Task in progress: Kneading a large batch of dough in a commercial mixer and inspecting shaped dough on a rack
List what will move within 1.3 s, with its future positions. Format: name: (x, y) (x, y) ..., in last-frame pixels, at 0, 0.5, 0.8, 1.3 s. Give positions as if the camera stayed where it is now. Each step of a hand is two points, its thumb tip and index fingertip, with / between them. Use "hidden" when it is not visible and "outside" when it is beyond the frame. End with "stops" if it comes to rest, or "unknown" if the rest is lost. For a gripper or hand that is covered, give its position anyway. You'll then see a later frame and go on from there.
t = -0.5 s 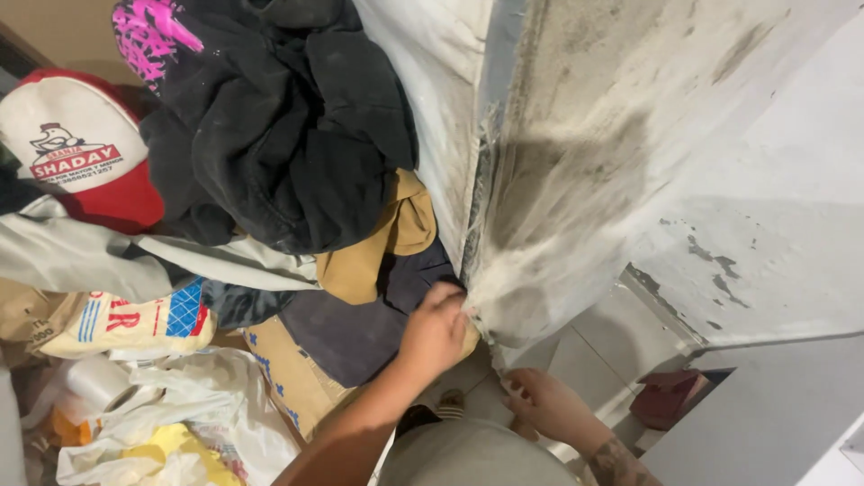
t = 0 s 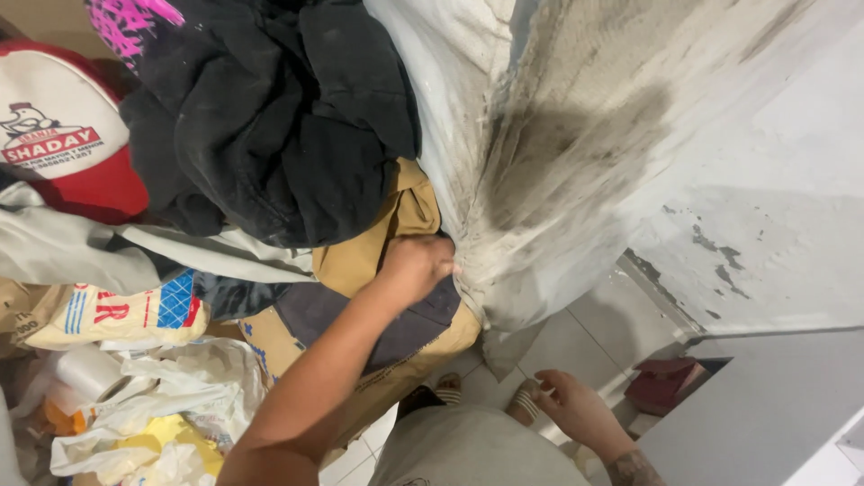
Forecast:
large stained off-white cloth cover: (574, 162) (501, 187) (458, 183) (480, 188)
left hand: (458, 269)/(440, 265) (448, 278)/(433, 274) (449, 284)/(428, 288) (442, 280)/(438, 265)
right hand: (534, 392)/(536, 379) (497, 355)/(510, 336) (515, 360)/(521, 356) (552, 445)/(557, 453)

